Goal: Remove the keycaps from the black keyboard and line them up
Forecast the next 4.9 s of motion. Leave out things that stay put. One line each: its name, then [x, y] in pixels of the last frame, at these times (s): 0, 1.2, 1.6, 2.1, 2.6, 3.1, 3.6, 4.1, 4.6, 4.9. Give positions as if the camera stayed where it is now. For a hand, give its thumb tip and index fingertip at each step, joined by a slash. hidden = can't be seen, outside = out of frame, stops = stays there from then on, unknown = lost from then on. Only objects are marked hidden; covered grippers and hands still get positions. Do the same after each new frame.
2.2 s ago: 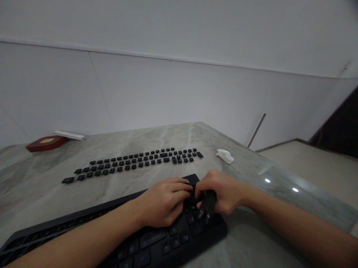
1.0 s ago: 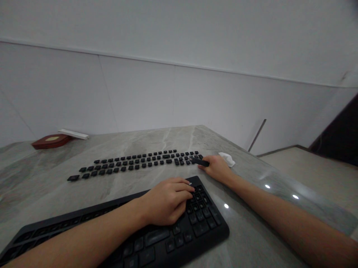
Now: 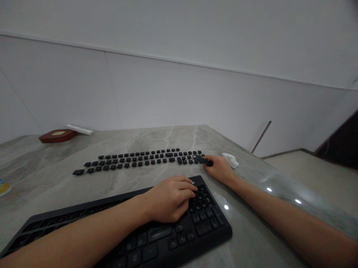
black keyboard: [123, 231] [140, 228] [169, 219] [176, 217] [180, 214] [178, 212] [174, 212] [168, 215] stops
black-handled keycap puller: [205, 162] [201, 173] [213, 163] [215, 163] [127, 225] [99, 248] [97, 235] outside outside outside
left hand: [188, 200]/[196, 200] [59, 205]/[39, 226] [82, 203]/[72, 219] [82, 210]/[80, 213] [72, 240]/[86, 229] [57, 261]/[66, 258] [54, 253]/[48, 259] outside outside outside
right hand: [206, 164]/[200, 161] [194, 179]/[196, 184] [207, 168]/[211, 175] [207, 167]/[214, 172] [80, 245]/[93, 261] outside [58, 258]/[55, 248] outside outside outside

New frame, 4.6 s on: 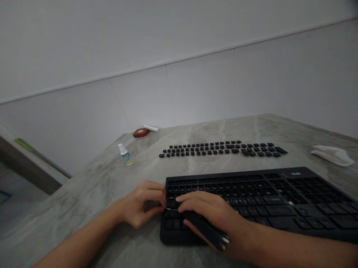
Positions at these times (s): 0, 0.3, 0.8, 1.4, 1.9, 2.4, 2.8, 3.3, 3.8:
black-handled keycap puller: [201, 226] [199, 211] [197, 211] [197, 214] [192, 202] [190, 207] [181, 200] stops
left hand: [162, 208]/[163, 215] [162, 204]/[161, 211] [162, 203]/[161, 211] [165, 202]/[168, 208] [166, 198]/[170, 205] [168, 198]/[169, 202] [169, 211]/[172, 212] [174, 210]/[176, 216] [172, 209]/[174, 216]
right hand: [190, 224]/[178, 216] [189, 218]/[181, 205] [185, 212]/[174, 213] [186, 214]/[174, 209] [184, 211]/[174, 206] [180, 214]/[182, 215] [178, 211]/[189, 213] [177, 210]/[183, 207] [177, 208]/[187, 210]

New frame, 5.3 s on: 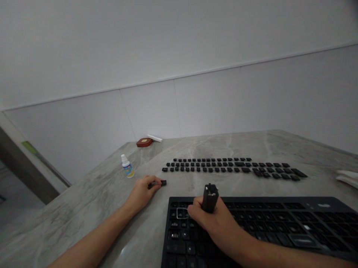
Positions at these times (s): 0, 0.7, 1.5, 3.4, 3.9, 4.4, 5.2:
black-handled keycap puller: [209, 201] [202, 205] [202, 207] hidden hidden [272, 243] outside
wide black keycap: [162, 182] [163, 177] [164, 175] hidden [164, 176] stops
left hand: [159, 186]/[161, 186] [160, 179]/[165, 177] [158, 178]/[167, 175] [157, 182]/[169, 177] [160, 200]/[175, 202] [173, 235]/[170, 243] [189, 247]/[186, 252]
right hand: [191, 210]/[205, 218] [188, 216]/[204, 222] [189, 219]/[205, 225] unknown

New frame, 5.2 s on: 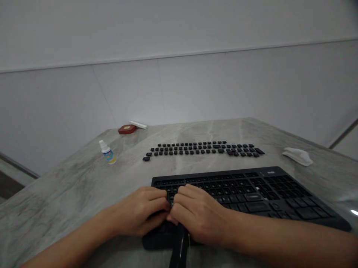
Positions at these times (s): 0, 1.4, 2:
black-handled keycap puller: [180, 246] [199, 235] [196, 233]
left hand: [169, 212]/[166, 216] [158, 202]/[165, 209] [160, 199]/[169, 205]
right hand: [170, 215]/[179, 220] [184, 219]/[174, 218] [181, 217]/[175, 212]

